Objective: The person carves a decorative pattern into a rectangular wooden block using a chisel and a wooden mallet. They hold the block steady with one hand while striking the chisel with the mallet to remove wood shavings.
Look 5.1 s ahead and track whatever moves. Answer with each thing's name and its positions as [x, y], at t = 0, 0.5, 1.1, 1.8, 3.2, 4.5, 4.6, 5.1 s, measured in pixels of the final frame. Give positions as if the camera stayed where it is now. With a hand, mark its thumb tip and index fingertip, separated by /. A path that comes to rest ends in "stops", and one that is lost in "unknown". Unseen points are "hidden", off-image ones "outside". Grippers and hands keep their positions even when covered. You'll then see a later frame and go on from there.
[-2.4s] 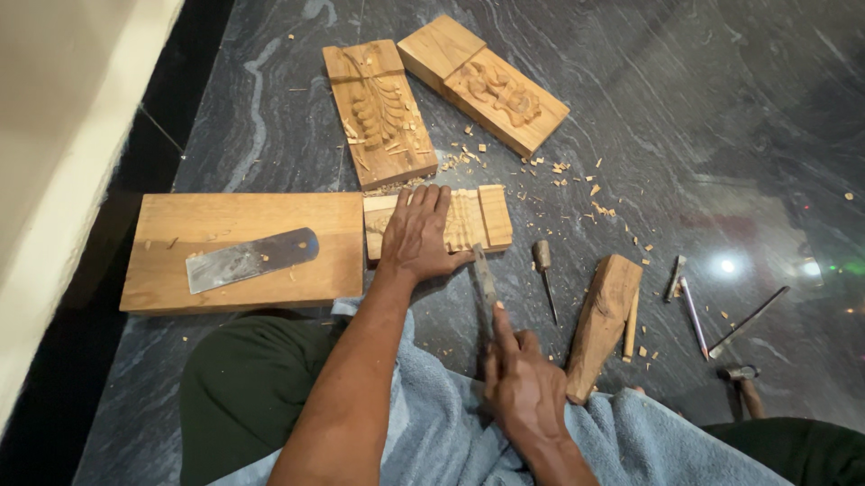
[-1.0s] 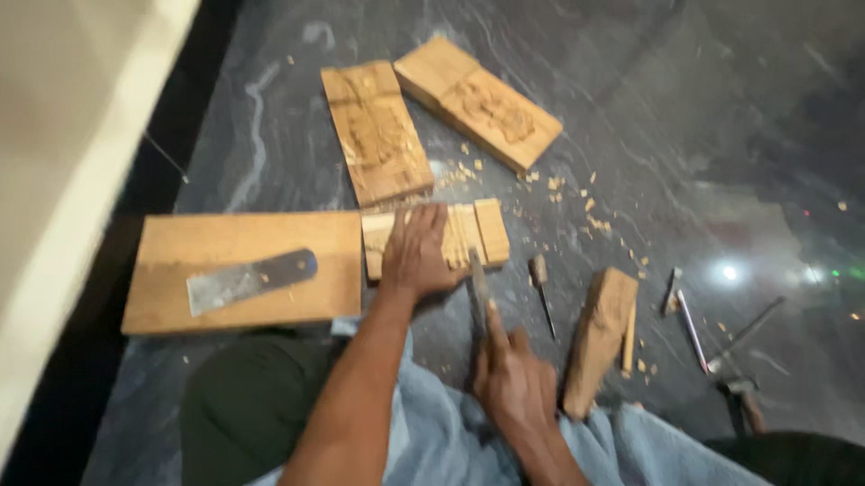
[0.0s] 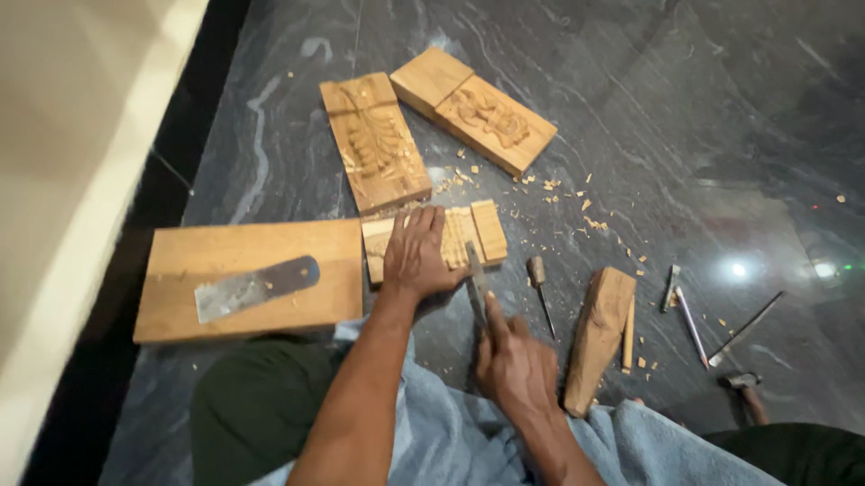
wooden-handled flat chisel: [487, 297] [484, 293] [488, 294] [537, 304] [478, 313] [476, 307] [474, 306] [530, 284]
right hand: [488, 343]/[493, 302] [486, 333]/[488, 291] [490, 331]/[489, 290] [526, 324]/[533, 300] [480, 344]/[481, 309] [481, 333]/[481, 301] [478, 327]/[479, 295] [519, 309]/[538, 276]

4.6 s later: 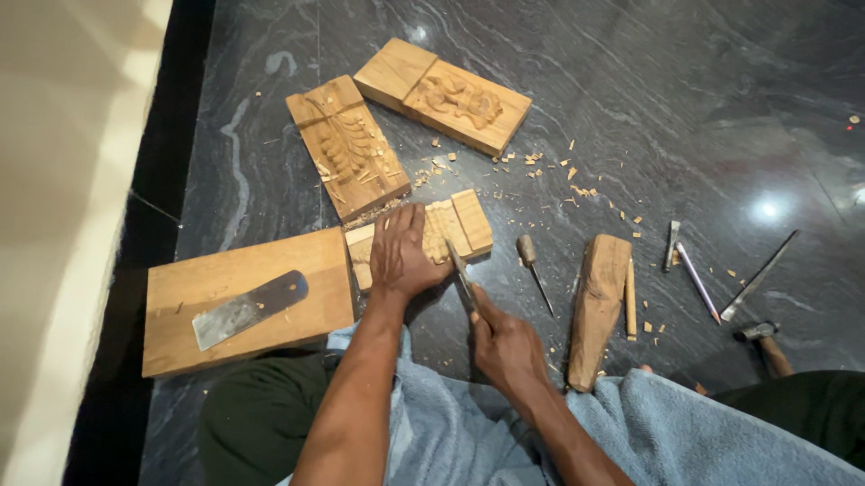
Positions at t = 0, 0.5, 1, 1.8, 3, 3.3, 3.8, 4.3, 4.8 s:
wooden-handled flat chisel: [472, 297] [522, 268] [481, 289] [476, 290] [479, 308] [480, 306] [479, 309] [474, 291] [475, 292]
right hand: [478, 318]/[475, 285] [514, 295]/[530, 258] [486, 331]/[487, 290] [475, 320]/[474, 277] [488, 353]/[481, 307] [487, 349]/[483, 304] [485, 354]/[485, 310] [483, 339]/[478, 291] [484, 338]/[481, 292]

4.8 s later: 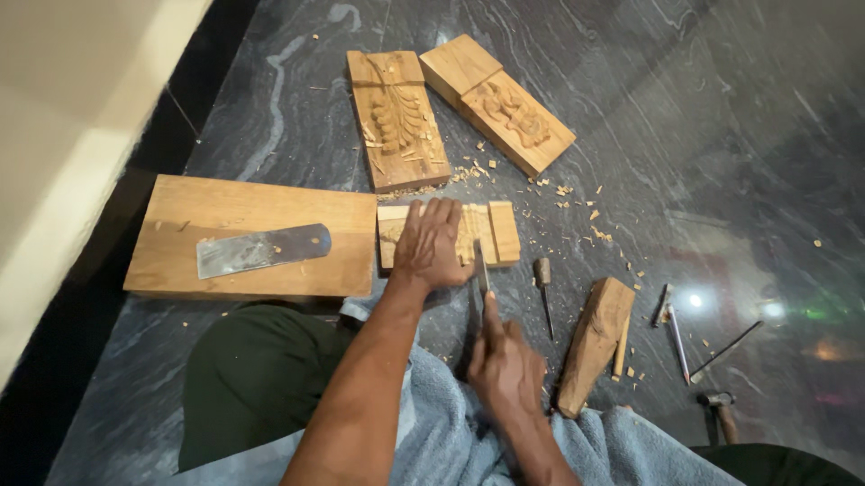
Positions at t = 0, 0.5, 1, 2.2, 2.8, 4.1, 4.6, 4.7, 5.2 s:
wooden-handled flat chisel: [488, 294] [527, 323] [497, 309] [553, 326] [602, 326] [534, 208] [538, 213] [537, 215] [541, 226]
tapered wooden mallet: [596, 344] [596, 344] [596, 344] [596, 344] [596, 344] [596, 344] [614, 329] stops
small pale wooden block with tiered carving: [449, 236] [449, 236] [449, 236] [455, 246] [454, 272] stops
left hand: [477, 259]/[453, 203] [479, 267]/[453, 195] [479, 262]/[452, 196] [475, 285]/[455, 217] [463, 303]/[482, 223] [598, 216]/[581, 178] [598, 219]/[584, 193] [596, 222]/[584, 195] [593, 232]/[580, 212]
right hand: [484, 340]/[493, 295] [508, 353]/[537, 315] [492, 345]/[505, 303] [545, 350]/[561, 314] [599, 351]/[602, 315] [570, 314]/[606, 281] [584, 332]/[623, 319] [592, 326]/[604, 321] [590, 328]/[592, 328]

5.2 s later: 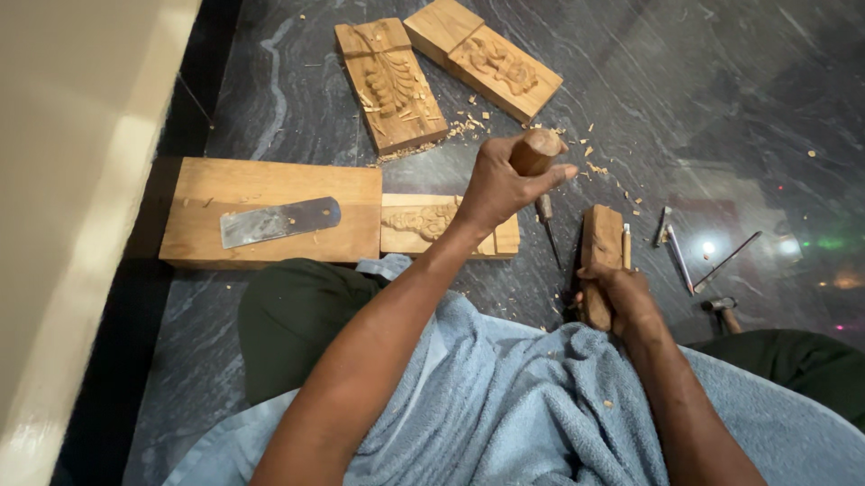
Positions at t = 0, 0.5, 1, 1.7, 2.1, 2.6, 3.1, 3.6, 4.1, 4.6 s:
wooden-handled flat chisel: [524, 173] [520, 174] [514, 180] [518, 184] [525, 185] [532, 188] [539, 192] [537, 195] [508, 172] [513, 181]
tapered wooden mallet: [601, 259] [598, 259] [685, 154] [710, 111] [624, 139] [639, 141] [654, 149] [627, 176] [624, 237] [617, 238]
left hand: [571, 171]/[559, 156] [566, 169]/[557, 158] [547, 182]/[551, 167] [549, 191]/[553, 175] [557, 190]/[559, 173] [567, 195]/[565, 174] [570, 200]/[570, 180] [569, 200]/[567, 179] [556, 165]/[547, 154] [558, 176]/[548, 168]
right hand: [583, 273]/[586, 275] [582, 276]/[586, 277] [632, 221]/[710, 175] [650, 205]/[750, 129] [624, 217]/[677, 118] [631, 219]/[695, 123] [631, 225]/[699, 130] [620, 257]/[669, 167] [610, 297]/[661, 232] [608, 297]/[661, 230]

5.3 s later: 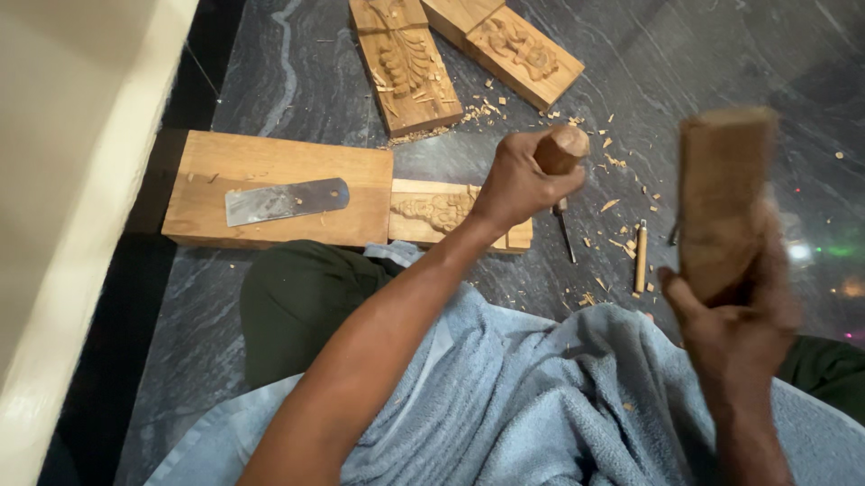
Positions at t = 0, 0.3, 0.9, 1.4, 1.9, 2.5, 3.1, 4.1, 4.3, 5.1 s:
wooden-handled flat chisel: [543, 167] [545, 178] [541, 171] [552, 194] [543, 166] [547, 177] [553, 186] [559, 181] [556, 181] [562, 183]
tapered wooden mallet: [722, 205] [724, 164] [713, 186] [720, 187] [734, 184] [633, 157] [686, 157] [681, 157] [675, 156] [711, 151]
left hand: [582, 170]/[577, 162] [582, 181]/[582, 160] [578, 172]/[573, 161] [590, 202]/[589, 187] [576, 166]/[579, 154] [582, 186]/[584, 163] [591, 192]/[590, 166] [592, 191]/[597, 165] [591, 192]/[588, 173] [598, 193]/[593, 177]
right hand: [666, 271]/[764, 202] [675, 242]/[791, 161] [661, 261]/[774, 177] [666, 264]/[772, 193] [671, 257]/[790, 185] [632, 241]/[695, 146] [653, 229]/[751, 148] [657, 231]/[750, 151] [657, 231]/[745, 148] [674, 227]/[778, 142]

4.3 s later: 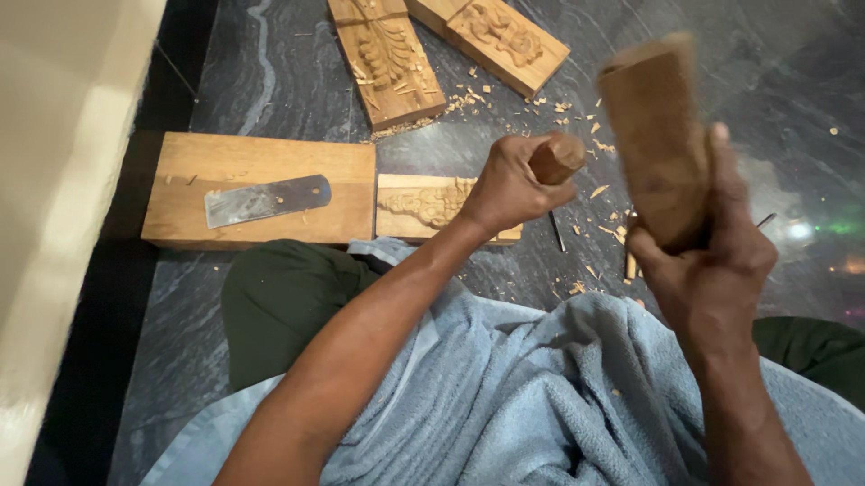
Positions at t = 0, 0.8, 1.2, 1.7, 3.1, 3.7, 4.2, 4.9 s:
wooden-handled flat chisel: [541, 173] [548, 175] [545, 175] [490, 136] [498, 140] [504, 153] [509, 154] [518, 155]
tapered wooden mallet: [658, 143] [692, 138] [628, 160] [664, 180] [677, 165] [692, 159] [639, 100] [635, 105]
left hand: [577, 183]/[573, 164] [584, 183]/[579, 167] [580, 188]/[579, 165] [543, 135]/[535, 118] [534, 143]/[533, 131] [539, 157]/[542, 141] [543, 162]/[546, 146] [550, 162]/[551, 147]
right hand: [643, 221]/[728, 133] [658, 216]/[759, 126] [640, 230]/[699, 145] [638, 248]/[714, 171] [642, 236]/[730, 152] [652, 229]/[744, 155] [625, 186]/[709, 89] [627, 190]/[703, 76]

